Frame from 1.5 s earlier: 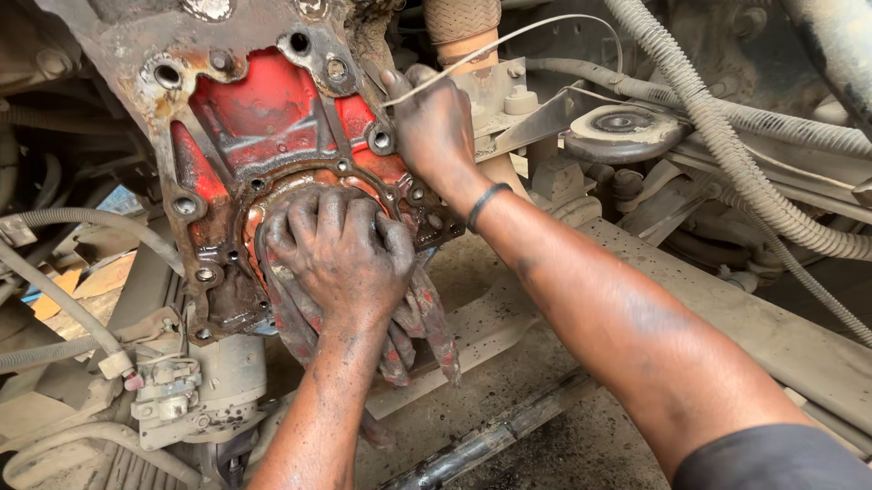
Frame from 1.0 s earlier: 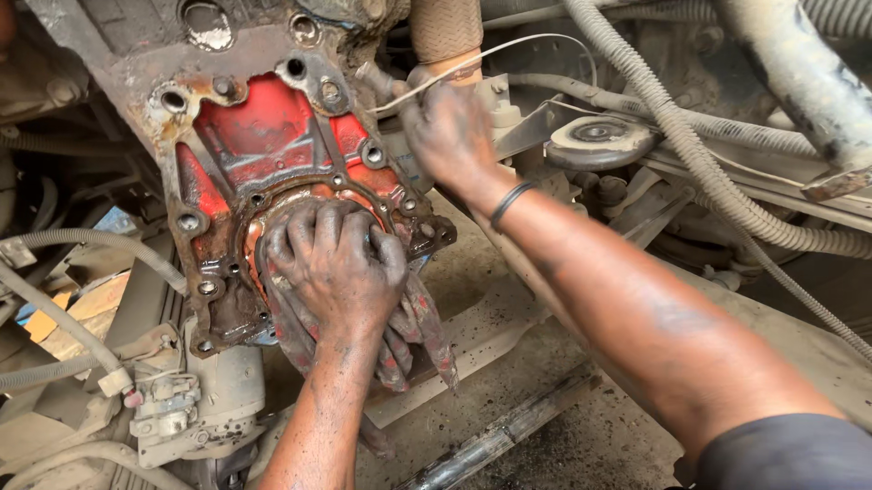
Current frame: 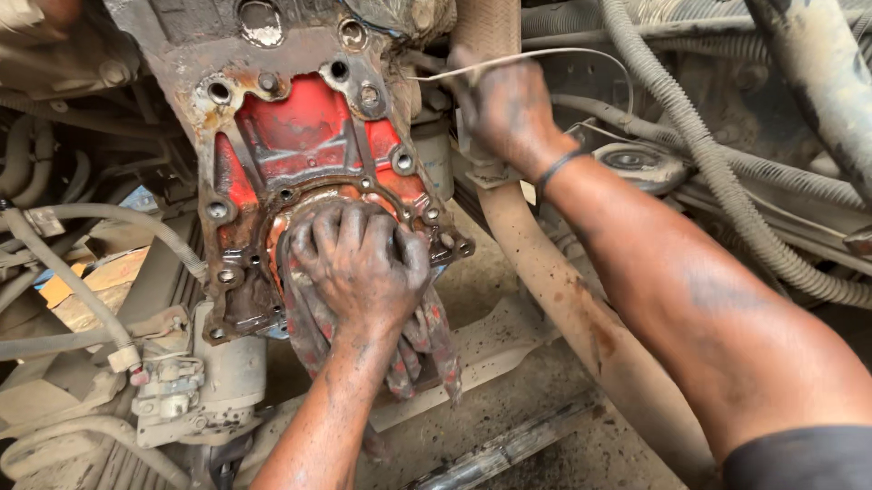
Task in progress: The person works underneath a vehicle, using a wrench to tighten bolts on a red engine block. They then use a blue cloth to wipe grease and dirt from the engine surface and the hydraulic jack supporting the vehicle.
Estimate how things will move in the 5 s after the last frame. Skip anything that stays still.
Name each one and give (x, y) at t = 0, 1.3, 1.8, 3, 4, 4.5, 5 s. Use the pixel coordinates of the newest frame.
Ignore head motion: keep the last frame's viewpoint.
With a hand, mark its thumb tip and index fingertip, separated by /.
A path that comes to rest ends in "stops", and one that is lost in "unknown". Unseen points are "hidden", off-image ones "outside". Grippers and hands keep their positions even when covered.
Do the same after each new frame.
greasy grey rag with red pattern: (406, 338) (407, 332) (403, 331) (408, 331) (356, 288) (348, 304) (545, 422)
thin flat metal scraper: (428, 63) (404, 100) (416, 112) (463, 204) (433, 388) (411, 426) hidden
left hand: (405, 228)/(386, 219) (399, 227)/(383, 218) (398, 231)/(385, 217) (392, 242)/(385, 215) (318, 302)/(269, 278) (263, 258)/(254, 255) (585, 406)/(573, 415)
right hand: (447, 83)/(456, 70) (422, 118)/(423, 117) (450, 154)/(439, 123) (488, 231)/(488, 231) (443, 413)/(441, 406) (434, 452)/(426, 439) (438, 480)/(442, 475)

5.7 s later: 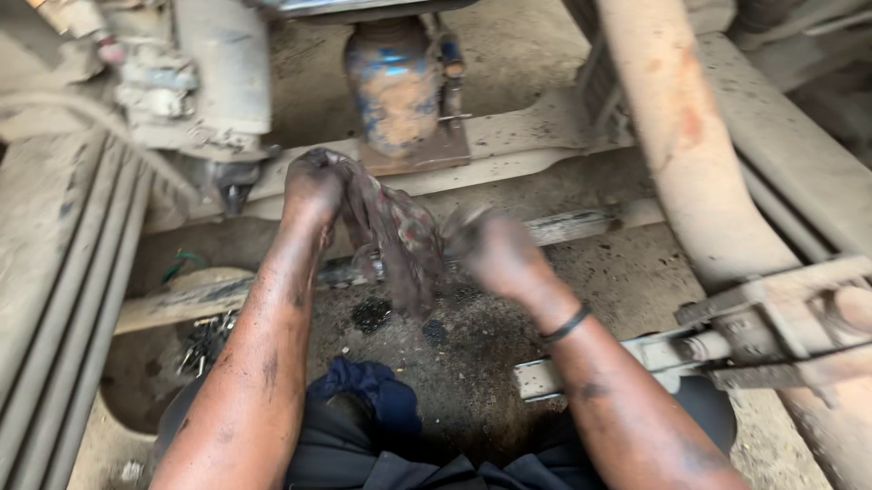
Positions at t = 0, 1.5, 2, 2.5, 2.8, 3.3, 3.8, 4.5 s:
greasy grey rag with red pattern: (392, 234) hidden hidden hidden (481, 154) (486, 95) outside outside
left hand: (349, 164)/(361, 167) outside outside (437, 248)/(412, 193) (518, 189)/(535, 171) (514, 98)/(518, 102) (437, 52)/(436, 55) (434, 79)/(430, 76)

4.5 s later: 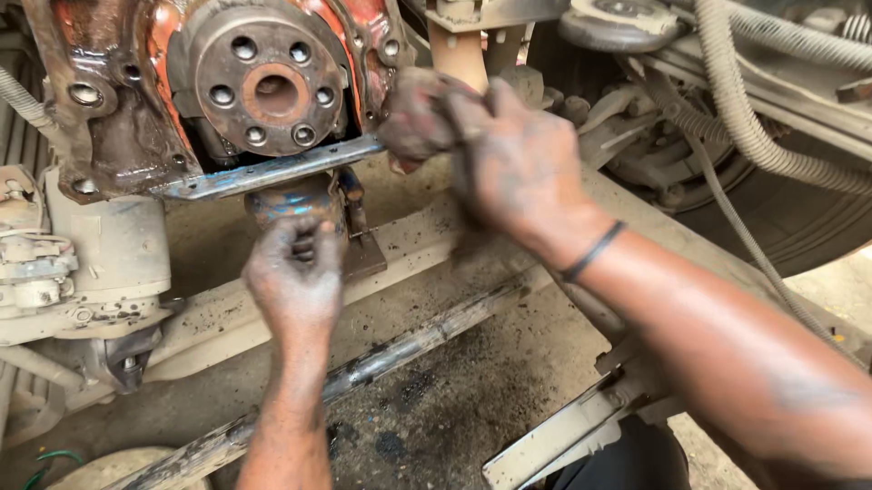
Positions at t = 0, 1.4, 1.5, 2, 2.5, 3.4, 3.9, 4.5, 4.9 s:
greasy grey rag with red pattern: (425, 120) (427, 107) (477, 175) (442, 135) outside (342, 68) (399, 188) (27, 240) (167, 77)
left hand: (326, 228)/(322, 226) (388, 242)/(383, 237) (388, 240)/(383, 234) (385, 239)/(378, 232) (382, 244)/(375, 237) (372, 244)/(361, 237) (362, 250)/(350, 235) (390, 284)/(380, 270) (411, 305)/(400, 293)
right hand: (464, 145)/(451, 114) (453, 124)/(460, 107) (465, 138)/(474, 120) (472, 150)/(468, 126) outside (367, 62)/outside (417, 121)/(409, 84) (51, 322)/(76, 297) outside

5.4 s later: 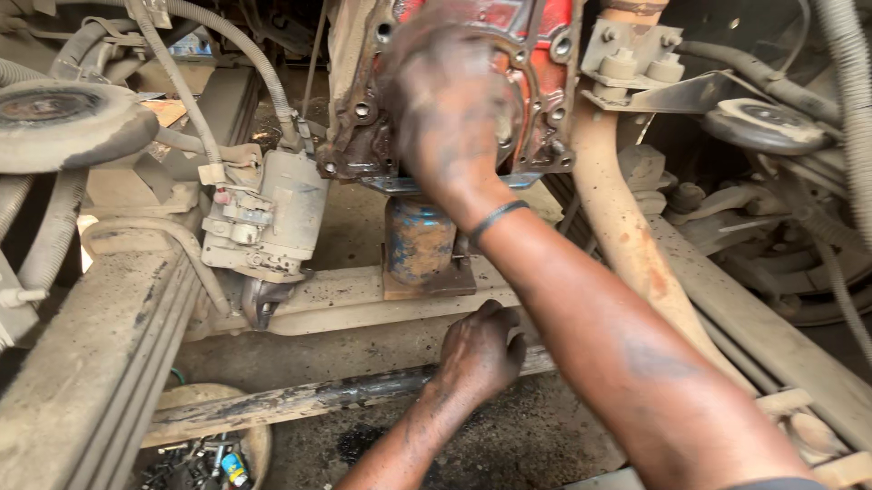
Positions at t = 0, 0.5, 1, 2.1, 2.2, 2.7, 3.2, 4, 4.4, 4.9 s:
greasy grey rag with red pattern: (416, 61) (407, 155) (327, 179) (511, 124) (475, 52) (399, 163) (320, 89) (345, 167) (362, 174) (305, 204)
left hand: (516, 344)/(516, 324) (466, 309)/(470, 299) (357, 254)/(346, 233) (377, 248)/(364, 226) (380, 247)/(367, 226) (315, 234)/(332, 211) (364, 141)/(337, 104) (360, 219)/(352, 181) (405, 227)/(406, 174) (326, 233)/(322, 206)
right hand: (409, 123)/(397, 91) (421, 34)/outside (347, 219)/(338, 206) (513, 70)/(522, 51) (476, 42)/(487, 20) (323, 181)/(328, 151) (431, 151)/(427, 102) (460, 129)/(456, 98) (459, 130)/(451, 95) (464, 132)/(449, 104)

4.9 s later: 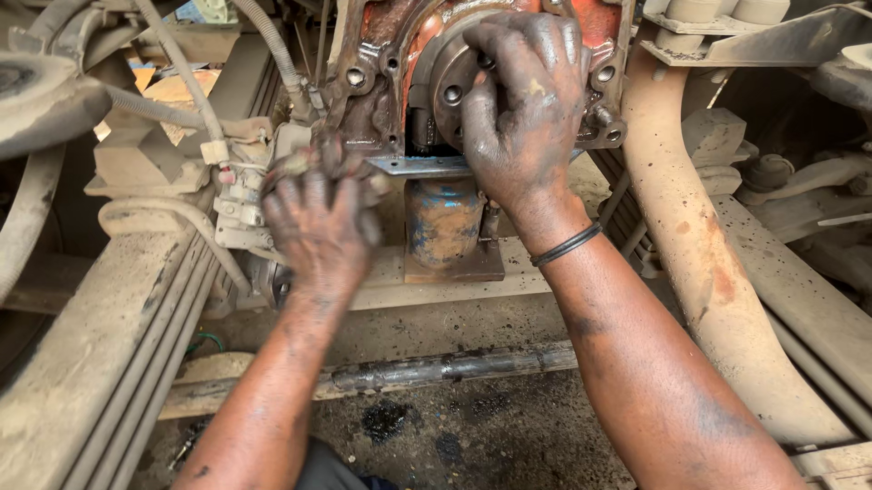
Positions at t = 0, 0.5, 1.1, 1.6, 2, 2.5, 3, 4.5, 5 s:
greasy grey rag with red pattern: (327, 174) (384, 95) (377, 129) (390, 137) (373, 191) (401, 265) (455, 332) (453, 280) (426, 294)
left hand: (349, 206)/(345, 177) (381, 126)/(388, 101) (380, 168)/(367, 139) (358, 165)/(367, 129) (371, 209)/(370, 200) (371, 231)/(382, 232) (404, 233)/(457, 226) outside outside
right hand: (497, 87)/(479, 51) (492, 89)/(486, 57) (501, 79)/(498, 68) unknown

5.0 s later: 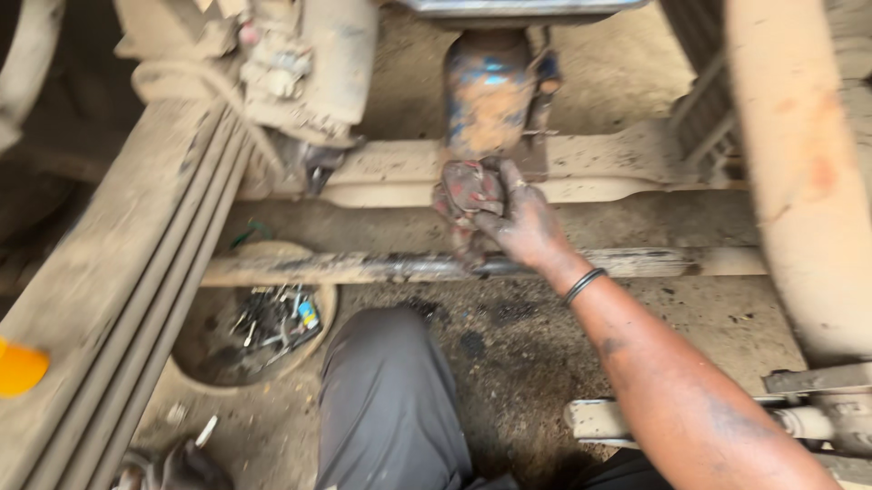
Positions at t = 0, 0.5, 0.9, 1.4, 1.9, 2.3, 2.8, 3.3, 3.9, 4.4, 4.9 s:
greasy grey rag with red pattern: (467, 201) (507, 163) (551, 113) (573, 96) (569, 90) (551, 158) hidden hidden hidden hidden hidden
thin flat metal scraper: hidden hidden hidden hidden hidden (584, 31) (615, 27) (601, 26) (594, 31) (580, 30) (577, 39)
left hand: (217, 415)/(202, 420) (521, 128)/(525, 153) (548, 80)/(562, 91) (574, 49)/(584, 47) (566, 40)/(578, 43) (555, 117)/(554, 138) (525, 282)/(496, 253) (525, 280)/(492, 256) (523, 281)/(498, 253) (528, 279)/(503, 246) (526, 281)/(497, 251)
right hand: (472, 216)/(487, 161) (491, 190)/(493, 140) (540, 136)/(550, 117) (595, 71)/(596, 72) (587, 50)/(588, 50) (595, 44)/(602, 55) (622, 41)/(615, 53) (603, 39)/(608, 54) (608, 40)/(609, 52) (588, 37)/(586, 59) (586, 47)/(575, 56)

